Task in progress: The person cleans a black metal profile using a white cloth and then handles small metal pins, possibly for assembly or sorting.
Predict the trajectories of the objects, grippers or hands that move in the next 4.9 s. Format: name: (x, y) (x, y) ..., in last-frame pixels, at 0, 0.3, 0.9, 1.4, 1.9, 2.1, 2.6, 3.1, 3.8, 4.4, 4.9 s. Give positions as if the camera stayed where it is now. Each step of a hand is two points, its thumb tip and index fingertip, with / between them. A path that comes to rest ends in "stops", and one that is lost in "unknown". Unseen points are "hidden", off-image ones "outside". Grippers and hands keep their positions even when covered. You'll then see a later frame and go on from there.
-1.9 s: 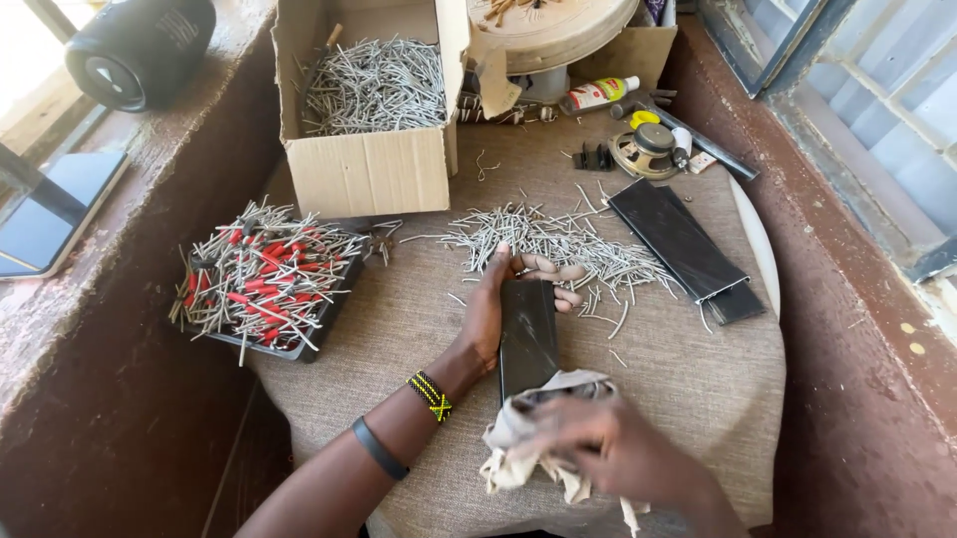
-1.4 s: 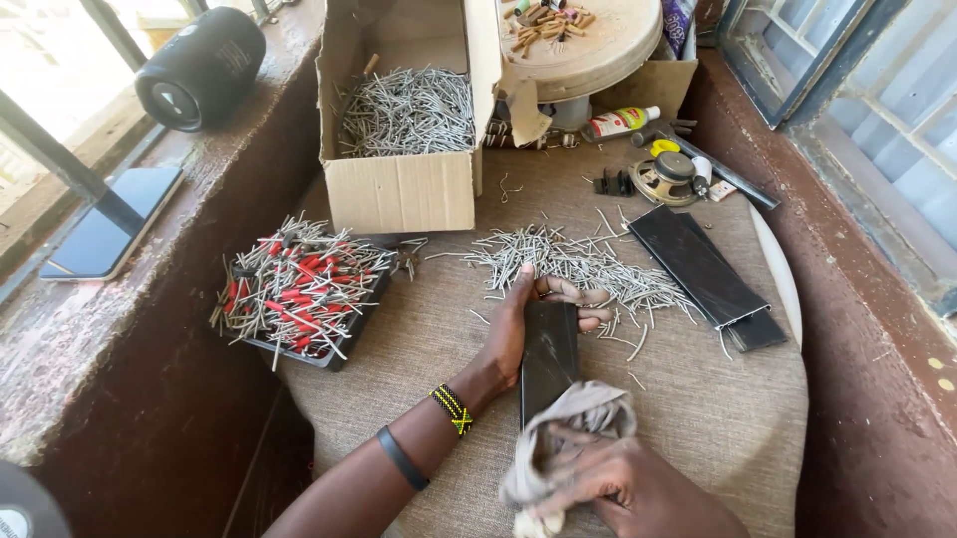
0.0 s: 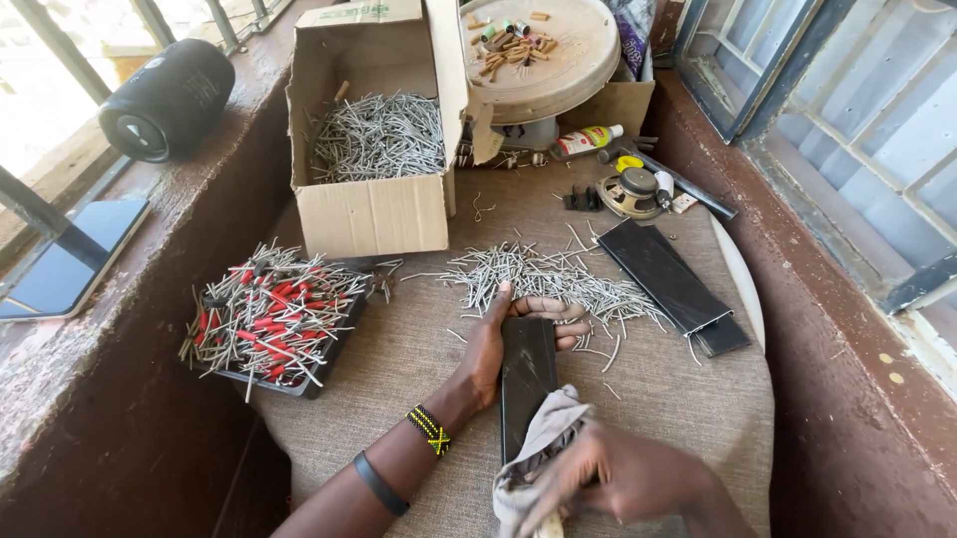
black metal profile: (526, 396) (529, 414) (530, 430) (529, 394) (530, 439) (529, 402) (530, 416) (535, 405) (530, 398) (535, 378) (521, 406)
white cloth: (544, 528) (546, 384) (536, 400) (510, 537) (496, 426) outside (497, 379) (525, 441) (556, 510) (534, 471) (555, 413)
grey cloth: (538, 448) (538, 336) (536, 364) (549, 448) (539, 373) (535, 470) (533, 344) (537, 379) (558, 430) (570, 414) (561, 363)
left hand: (506, 279)/(564, 309) (511, 278)/(559, 305) (506, 283)/(562, 308) (506, 278)/(567, 309) (507, 280)/(561, 312) (506, 279)/(562, 316) (510, 281)/(554, 319) (508, 280)/(561, 314) (508, 280)/(560, 298) (551, 299)/(550, 307) (521, 284)/(535, 297)
right hand: (547, 518)/(519, 529) (527, 366)/(519, 328) (526, 378)/(511, 358) (530, 526)/(492, 525) (525, 408)/(491, 390) (541, 529)/outside (532, 379)/(501, 364) (546, 417)/(516, 415) (573, 472)/(535, 476) (571, 462)/(545, 438) (596, 392)/(580, 390)

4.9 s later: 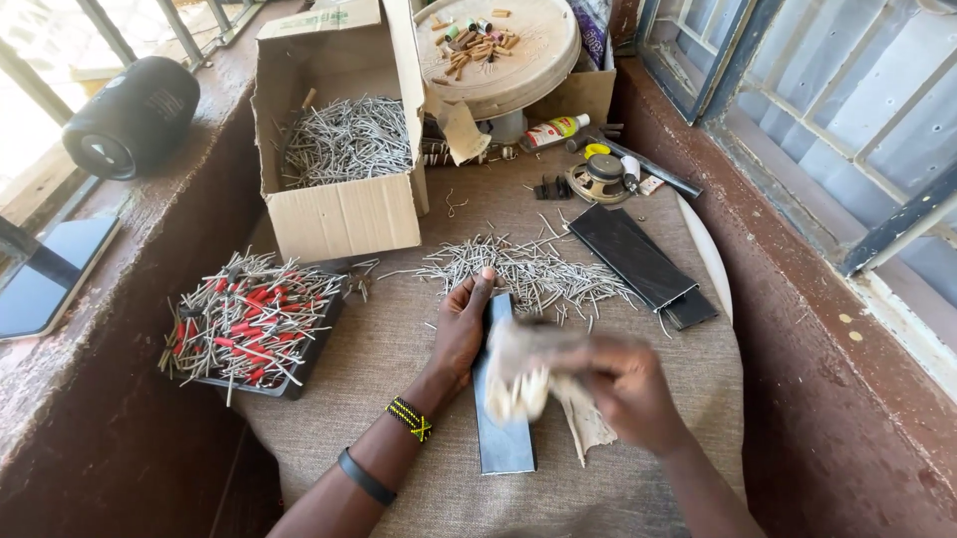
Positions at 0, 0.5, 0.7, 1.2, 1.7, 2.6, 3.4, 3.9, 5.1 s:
black metal profile: (496, 392) (495, 381) (502, 369) (501, 360) (505, 350) (502, 405) (502, 384) (512, 387) (512, 388)
white cloth: (520, 392) (503, 434) (516, 429) (520, 466) (516, 439) (507, 402) (530, 354) (580, 479) (541, 339)
grey cloth: (523, 344) (541, 386) (545, 382) (555, 404) (524, 386) (523, 356) (543, 318) (622, 446) (556, 335)
left hand: (489, 274)/(503, 286) (485, 275)/(496, 287) (471, 275)/(493, 265) (456, 279)/(484, 247) (477, 280)/(495, 249) (485, 283)/(487, 323) (494, 283)/(502, 308) (520, 296)/(520, 303) (510, 295)/(518, 290)
right hand: (559, 369)/(540, 367) (543, 439)/(513, 425) (551, 432)/(528, 406) (567, 460)/(529, 453) (534, 410)/(514, 394) (511, 392)/(504, 360) (526, 338)/(513, 306) (593, 488)/(572, 462) (530, 339)/(529, 310)

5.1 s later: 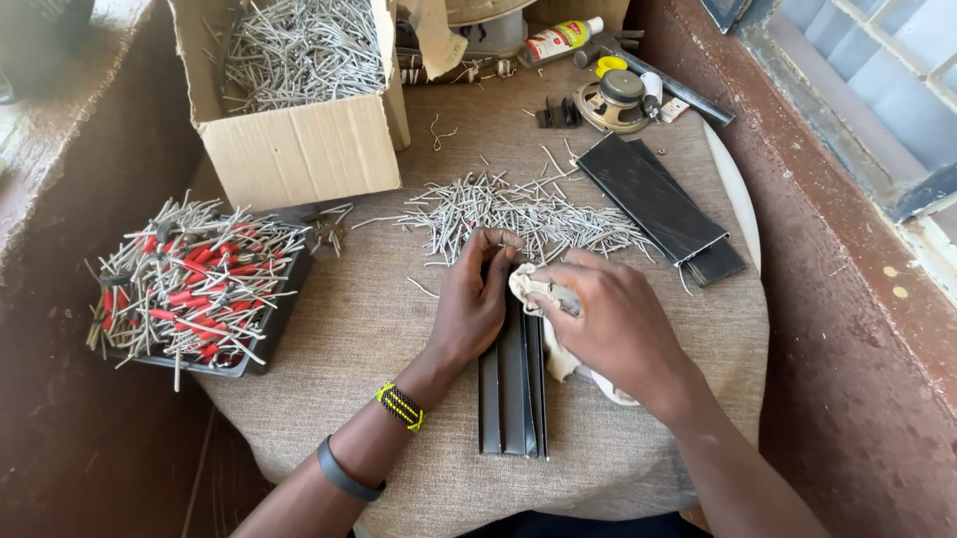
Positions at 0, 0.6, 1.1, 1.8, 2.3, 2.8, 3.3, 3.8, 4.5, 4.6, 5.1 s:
white cloth: (547, 306) (530, 387) (534, 439) (704, 355) (543, 379) (555, 376) (550, 367) (560, 357) (582, 340) stops
grey cloth: (565, 302) (594, 470) (627, 527) (759, 319) (597, 377) (620, 410) (629, 441) (638, 421) (636, 362) (633, 361) (641, 360)
left hand: (511, 253)/(521, 246) (512, 259)/(514, 251) (507, 264)/(512, 252) (505, 253)/(513, 245) (511, 256)/(518, 248) (510, 259)/(518, 251) (517, 259)/(526, 249) (532, 264)/(540, 255) (537, 272)/(550, 251) stops
right hand: (534, 307)/(533, 271) (535, 380)/(545, 324) (548, 455)/(546, 400) (758, 298)/(716, 237) (572, 415)/(564, 303) (605, 415)/(573, 369) (585, 372)/(550, 355) (562, 348)/(559, 317) (515, 456)/(565, 428) (520, 441)/(559, 426) (529, 427)/(545, 415)

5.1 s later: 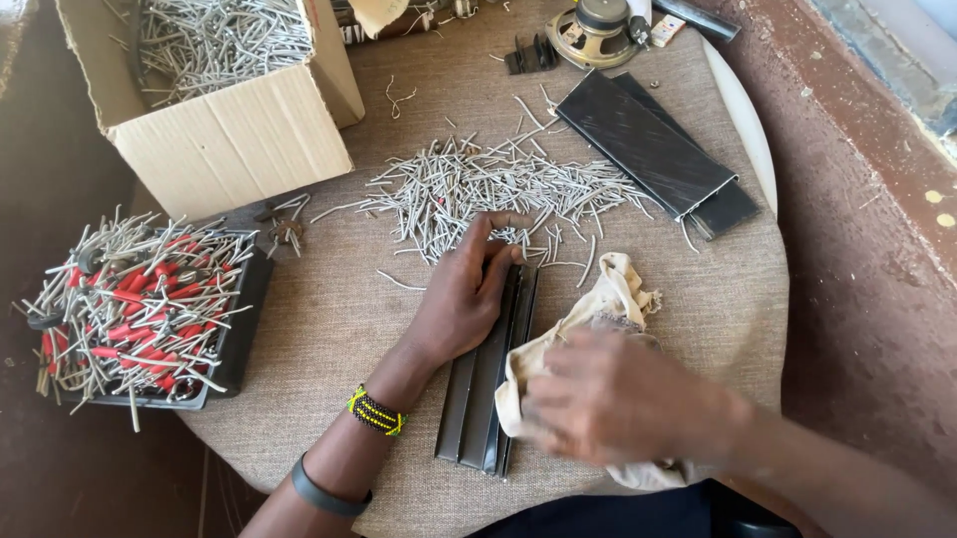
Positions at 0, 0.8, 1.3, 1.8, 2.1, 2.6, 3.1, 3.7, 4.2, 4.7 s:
white cloth: (568, 329) (581, 323) (569, 339) (561, 338) (525, 347) (564, 333) (579, 322) (546, 382) (545, 385) (565, 317)
grey cloth: (636, 344) (653, 454) (640, 432) (641, 447) (640, 451) (631, 349) (629, 349) (644, 442) (630, 430) (641, 440)
right hand: (513, 433)/(534, 413) (518, 412)/(531, 415) (600, 322)/(581, 344) (564, 376)/(575, 353) (553, 374)/(516, 373) (553, 429)/(549, 418) (526, 436)/(531, 425) (561, 371)/(556, 388) (577, 416)/(552, 376) (590, 319)/(557, 300)

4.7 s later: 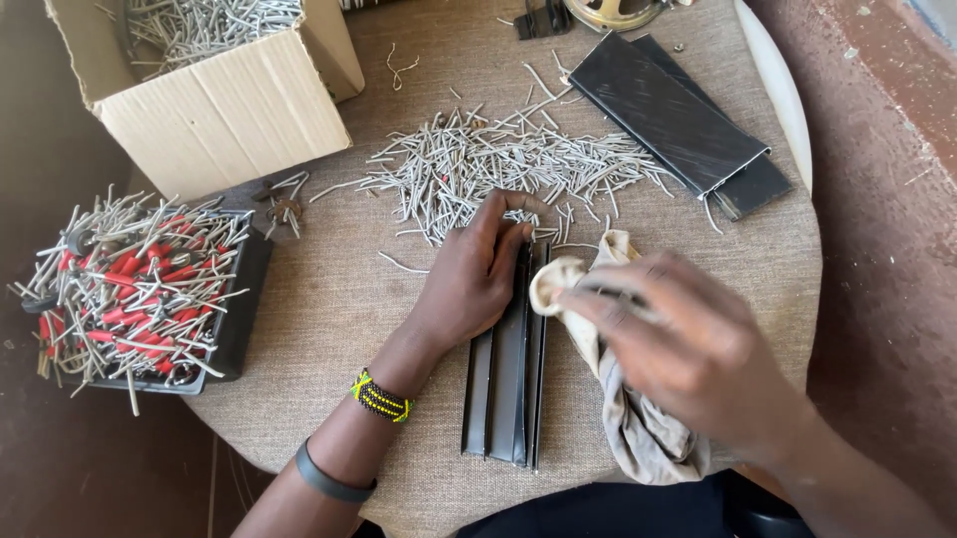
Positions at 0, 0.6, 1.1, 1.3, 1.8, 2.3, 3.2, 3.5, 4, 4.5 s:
white cloth: (573, 302) (532, 373) (564, 288) (531, 285) (541, 344) (564, 313) (576, 363) (585, 377) (544, 330) (547, 326)
grey cloth: (652, 430) (640, 461) (629, 452) stops
left hand: (522, 225)/(538, 218) (519, 229)/(536, 215) (509, 229)/(519, 213) (507, 225)/(512, 215) (504, 223)/(510, 214) (492, 210)/(499, 212) (489, 213)/(501, 207) (485, 216)/(505, 205) (489, 229)/(504, 208) (493, 215)/(505, 209)
right hand: (600, 304)/(564, 284) (537, 379)/(527, 334) (546, 273)/(560, 268) (550, 315)/(538, 279) (526, 360)/(534, 315) (535, 307)/(539, 288) (544, 322)/(550, 293) (554, 335)/(551, 315) (545, 329)/(551, 310) (580, 378)/(541, 366)

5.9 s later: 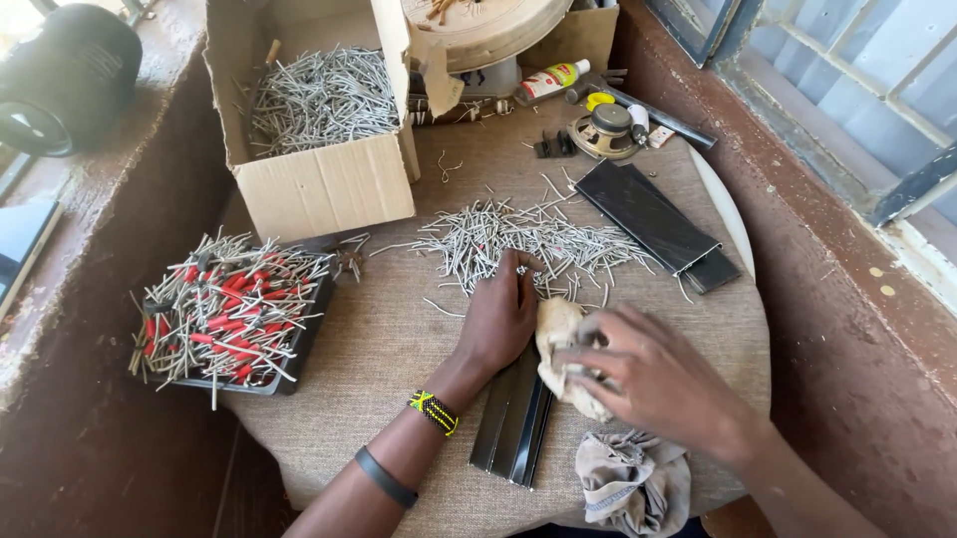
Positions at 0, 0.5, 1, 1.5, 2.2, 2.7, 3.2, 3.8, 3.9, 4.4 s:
white cloth: (565, 356) (591, 348) (602, 342) (584, 324) (583, 318) (577, 310) (581, 303) (561, 312) (562, 313) (551, 357)
left hand: (528, 277)/(537, 271) (532, 283)/(544, 272) (535, 282)/(546, 273) (531, 279)/(543, 270) (552, 288)/(546, 276) (546, 288)/(544, 277) (545, 284)/(545, 277) (532, 271)/(536, 278) stops
right hand: (574, 388)/(556, 357) (599, 323)/(591, 334) (610, 303)/(587, 314) (579, 374)/(564, 335) (588, 355)/(566, 347) (599, 340)/(581, 344) (613, 323)/(578, 322) (575, 358)/(552, 326) (585, 352)/(553, 330) (582, 413)/(530, 391)

